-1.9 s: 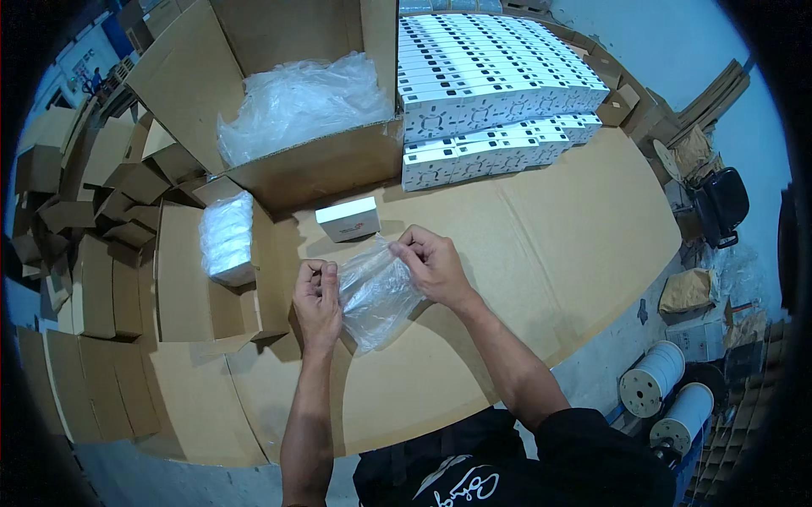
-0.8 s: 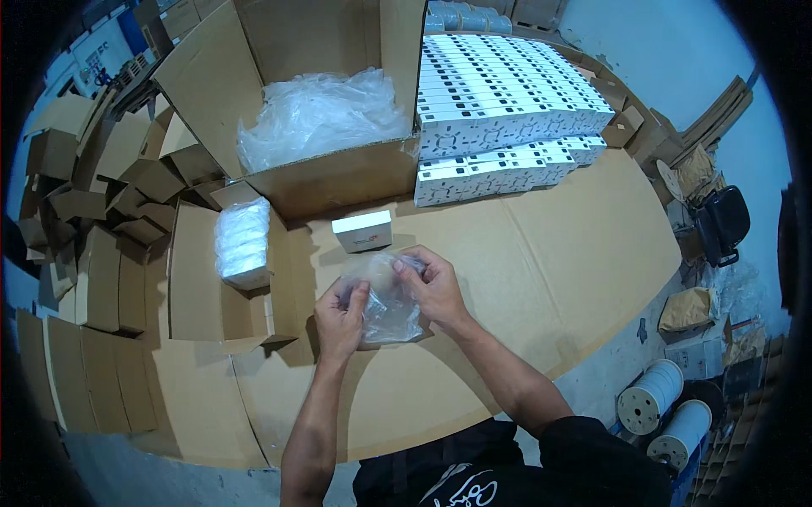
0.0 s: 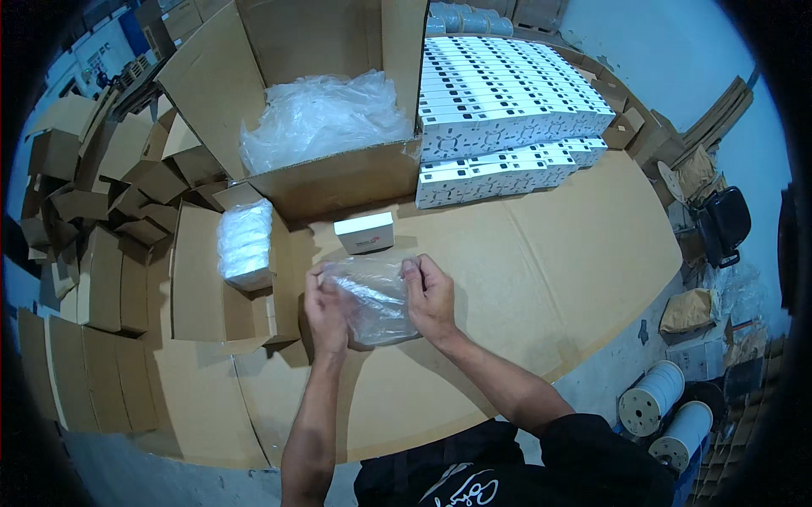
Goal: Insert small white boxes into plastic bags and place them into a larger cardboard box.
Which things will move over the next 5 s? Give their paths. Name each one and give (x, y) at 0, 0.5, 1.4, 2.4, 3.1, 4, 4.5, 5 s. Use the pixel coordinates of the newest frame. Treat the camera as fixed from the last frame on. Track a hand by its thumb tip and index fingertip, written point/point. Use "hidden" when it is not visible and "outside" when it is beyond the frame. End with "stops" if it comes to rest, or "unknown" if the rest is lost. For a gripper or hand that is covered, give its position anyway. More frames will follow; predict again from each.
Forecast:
small white box with logo: (364, 233) (364, 233) (364, 233) (365, 233) (380, 198) (369, 247) (365, 261) (349, 259)
clear plastic bag: (374, 300) (390, 286) (381, 282) (365, 270) (373, 284) (366, 277) (368, 281) (357, 278)
left hand: (336, 276)/(336, 268) (401, 311)/(381, 289) (395, 301)/(372, 273) (385, 305)/(363, 276) (383, 320)/(368, 287) (378, 308)/(360, 285) (372, 294)/(356, 271) (344, 271)/(340, 264)
right hand: (403, 263)/(405, 276) (414, 260)/(419, 237) (390, 282)/(388, 269) (387, 238)/(378, 212) (411, 215)/(423, 199) (396, 233)/(404, 220) (388, 242)/(394, 230) (370, 258)/(367, 247)

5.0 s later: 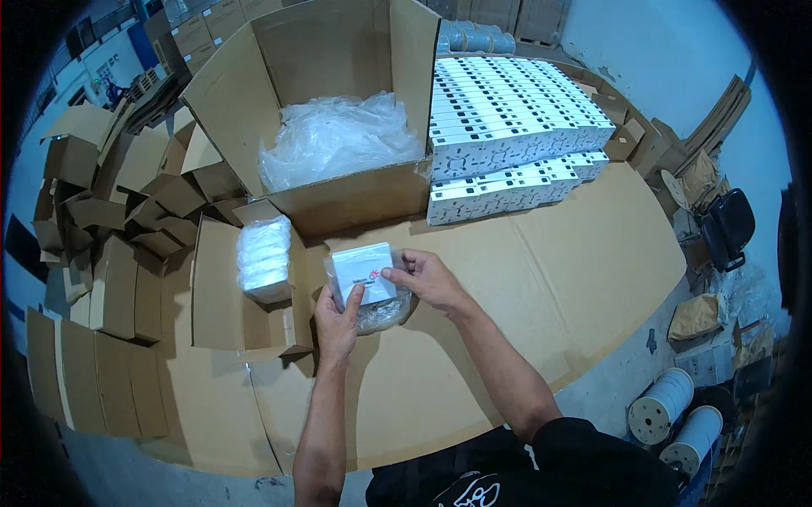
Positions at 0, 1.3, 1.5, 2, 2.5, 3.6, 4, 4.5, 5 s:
small white box with logo: (364, 274) (373, 292) (374, 294) (373, 292) (379, 288) (361, 260) (256, 266) (265, 281) (268, 290)
clear plastic bag: (372, 292) (373, 292) (372, 290) (371, 289) (378, 284) (355, 261) (251, 264) (262, 279) (265, 289)
left hand: (359, 285)/(355, 278) (357, 287)/(354, 280) (349, 284)/(349, 287) (346, 282)/(344, 288) (359, 294)/(342, 286) (380, 369)/(354, 339) (367, 417)/(360, 404) stops
right hand: (384, 273)/(381, 262) (384, 286)/(374, 273) (384, 277)/(385, 277) (391, 297)/(380, 285) (387, 291)/(378, 274) (389, 263)/(380, 248) (292, 266)/(288, 248) (296, 274)/(287, 257) (297, 289)/(280, 281)

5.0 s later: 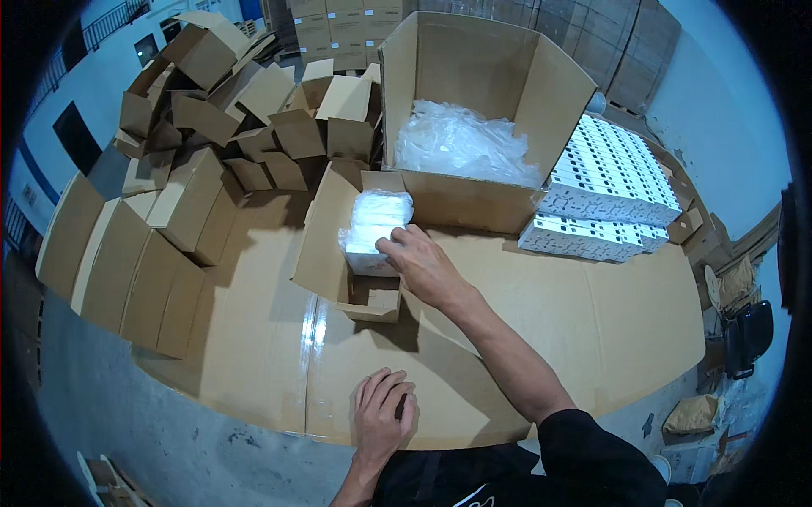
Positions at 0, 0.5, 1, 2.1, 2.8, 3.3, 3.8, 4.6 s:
small white box with logo: hidden hidden hidden (620, 265) (531, 265) (482, 244) (476, 257) (484, 254)
left hand: (410, 398)/(410, 387) (410, 393)/(412, 376) (477, 305)/(481, 290) (483, 289)/(489, 276) (483, 267)/(482, 255) (462, 256)/(457, 229) (456, 268)/(453, 247) (485, 121)/(478, 114)
right hand: (397, 261)/(384, 249) (397, 270)/(397, 239) (551, 281)/(550, 280) (622, 278)/(626, 263) (535, 277)/(540, 259) (492, 268)/(497, 262) (491, 274)/(504, 256) (504, 283)/(507, 256)

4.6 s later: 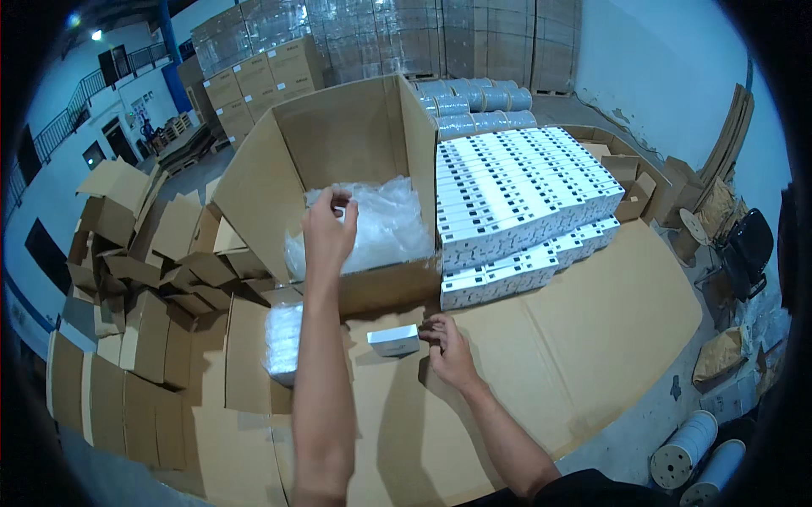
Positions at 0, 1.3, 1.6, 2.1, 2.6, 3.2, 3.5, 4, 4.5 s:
clear plastic bag: hidden (359, 296) (398, 390) (385, 352) (401, 363) (399, 385) (396, 383) (393, 379) (385, 375)
left hand: (351, 204)/(344, 198) (332, 290)/(333, 285) (385, 374)/(380, 363) (388, 373)/(375, 358) (362, 371)/(365, 362) (369, 370)/(378, 378) (362, 370)/(371, 378) (387, 378)/(380, 371) (402, 380)/(388, 367)
right hand: (437, 346)/(431, 320) (445, 337)/(446, 317) (421, 374)/(416, 346) (414, 360)/(418, 361) (436, 350)/(436, 363) (412, 360)/(411, 355) (419, 357)/(421, 348) (419, 356)/(419, 363) (397, 368)/(393, 349)

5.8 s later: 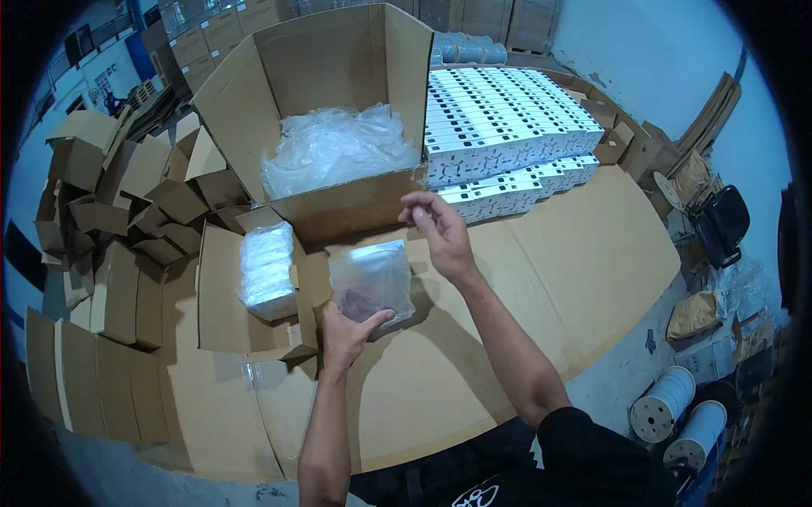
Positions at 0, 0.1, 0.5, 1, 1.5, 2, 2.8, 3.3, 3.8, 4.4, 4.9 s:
small white box with logo: (378, 259) (378, 259) (376, 258) (392, 224) (386, 258) (382, 280) (378, 283) (378, 281) (379, 281) (384, 287) (384, 287)
clear plastic bag: (372, 286) (372, 287) (371, 290) (379, 301) (377, 300) (384, 301) (379, 288) (378, 280) stops
left hand: (391, 314)/(366, 291) (392, 315)/(367, 294) (392, 317)/(368, 295) (392, 326)/(371, 297) (388, 322)/(366, 295) (380, 304)/(372, 289) (357, 271)/(360, 265) (339, 270)/(358, 257) (369, 278)/(356, 258) (357, 275)/(346, 282) (361, 275)/(345, 269)
right hand: (412, 216)/(403, 204) (412, 238)/(404, 216) (397, 262)/(388, 239) (414, 238)/(428, 225) (408, 251)/(416, 241) (397, 263)/(403, 252) (393, 258)/(383, 256) (403, 250)/(384, 250) (394, 267)/(386, 253) (397, 264)/(395, 250) (397, 286)/(386, 271)

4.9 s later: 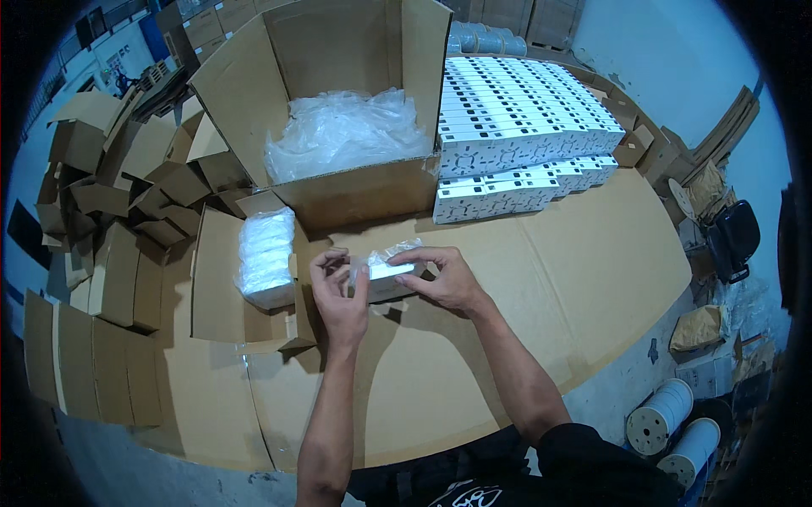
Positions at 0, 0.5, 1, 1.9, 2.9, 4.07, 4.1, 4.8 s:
small white box with logo: (388, 279) (390, 276) (384, 285) (266, 289) (273, 300) stops
clear plastic bag: (387, 273) (390, 276) (384, 285) (267, 287) (272, 298) stops
small white box with logo: hidden hidden hidden hidden hidden (529, 214) (529, 215) (414, 245)
left hand: (365, 265)/(348, 258) (379, 282)/(373, 264) (386, 289)/(375, 268) (356, 421)/(350, 405) (365, 413)/(353, 386) (378, 274)/(377, 255) (378, 275)/(377, 256) (371, 257)/(378, 248)
right hand: (403, 279)/(392, 262) (402, 281)/(396, 262) (410, 283)/(401, 266) (298, 280)/(292, 261) (296, 302)/(285, 267) (543, 222)/(539, 204) (544, 224)/(540, 205) (429, 254)/(423, 233)

